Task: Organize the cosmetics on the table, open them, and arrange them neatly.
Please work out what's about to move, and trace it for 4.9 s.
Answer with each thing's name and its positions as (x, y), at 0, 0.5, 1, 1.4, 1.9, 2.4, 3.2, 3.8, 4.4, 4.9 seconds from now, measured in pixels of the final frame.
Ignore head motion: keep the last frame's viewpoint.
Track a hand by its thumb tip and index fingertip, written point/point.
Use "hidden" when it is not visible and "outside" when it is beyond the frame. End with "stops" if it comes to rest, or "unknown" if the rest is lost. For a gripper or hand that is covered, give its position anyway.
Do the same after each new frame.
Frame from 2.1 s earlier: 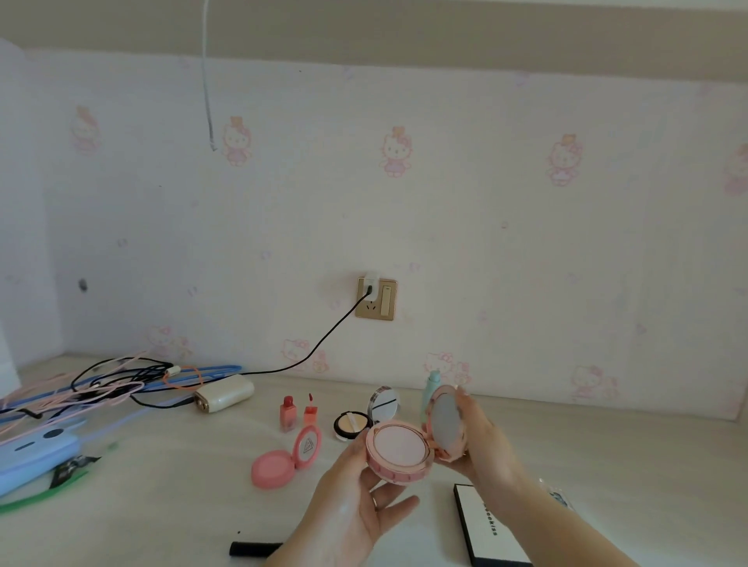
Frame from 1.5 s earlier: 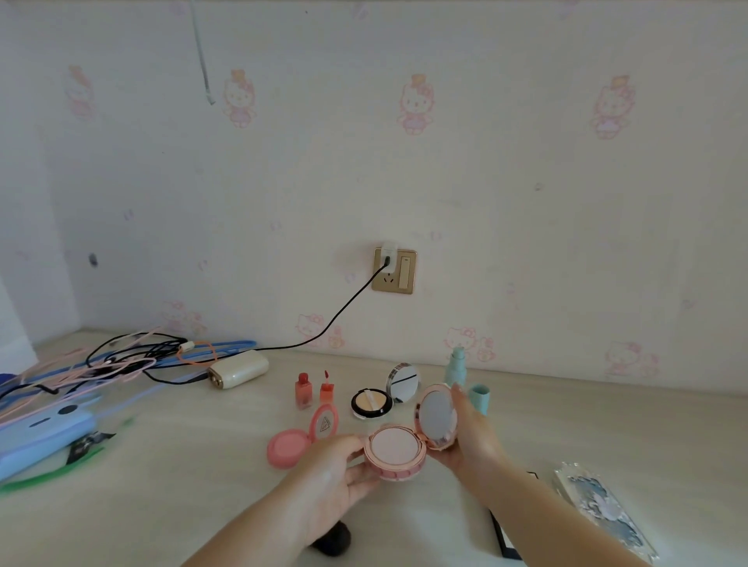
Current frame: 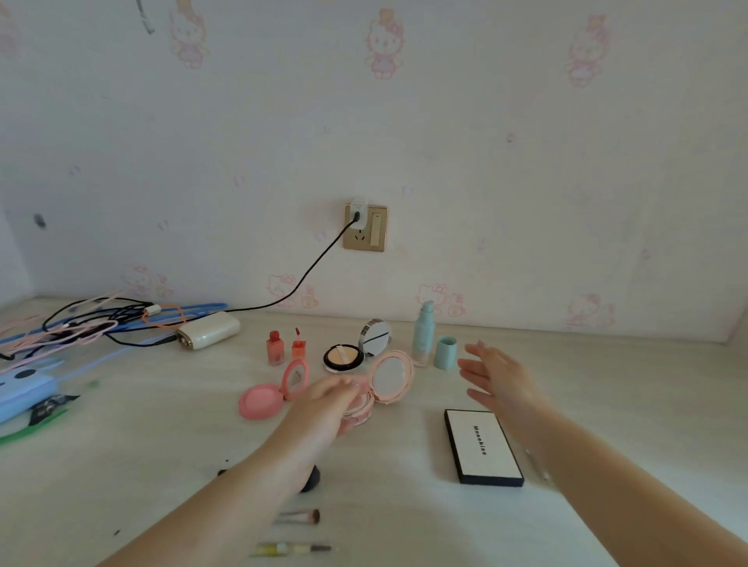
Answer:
black and white rectangular contour palette: (482, 445) (497, 453) (511, 420) (513, 418) (522, 421) (526, 421) (482, 403) (478, 400) (482, 405) (505, 415)
left hand: (355, 383)/(365, 395) (472, 414)/(474, 421) (481, 403)/(484, 387) (480, 391)/(507, 403) (479, 389)/(510, 392) (449, 406)/(470, 399) (445, 425)/(449, 433) (448, 418)/(425, 394) (450, 415)/(440, 403) (460, 440)/(472, 418)
right hand: (474, 345)/(460, 348) (491, 429)/(479, 400) (470, 420)/(471, 392) (469, 419)/(465, 383) (473, 415)/(466, 370) (531, 381)/(513, 369) (489, 379)/(474, 378) (494, 378)/(468, 371) (491, 396)/(494, 407) (563, 399)/(536, 386)

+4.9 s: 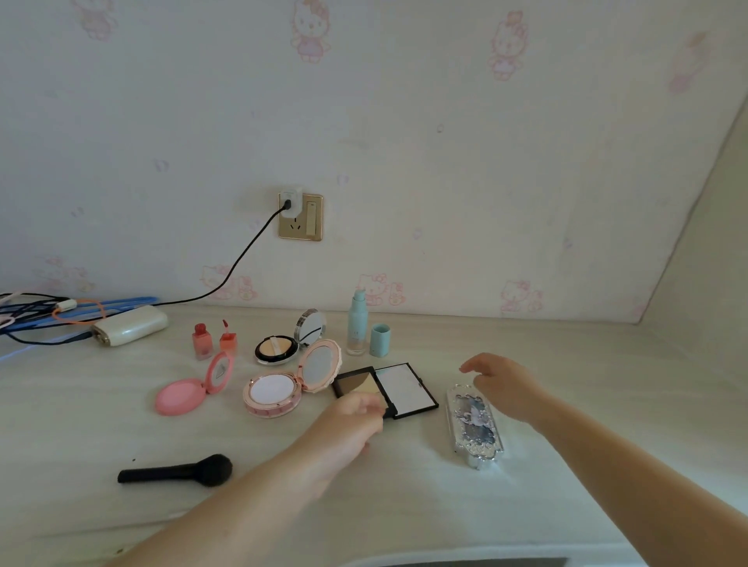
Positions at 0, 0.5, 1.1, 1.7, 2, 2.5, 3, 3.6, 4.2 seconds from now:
ornate silver eyeshadow palette: (473, 423) (494, 422) (521, 393) (492, 401) (489, 424) (468, 383) (500, 391) (504, 377) (489, 379)
left hand: (377, 423)/(391, 401) (473, 448)/(449, 405) (474, 394)/(467, 382) (451, 384)/(476, 374) (450, 374)/(468, 390) (454, 370)/(470, 371) (442, 366)/(479, 373) (487, 401)/(485, 382) (491, 406)/(489, 390)
right hand: (480, 379)/(459, 369) (482, 425)/(482, 400) (493, 412)/(499, 378) (481, 419)/(476, 344) (474, 430)/(451, 351) (450, 387)/(454, 353) (511, 345)/(508, 389) (520, 349)/(523, 379) (500, 351)/(511, 381)

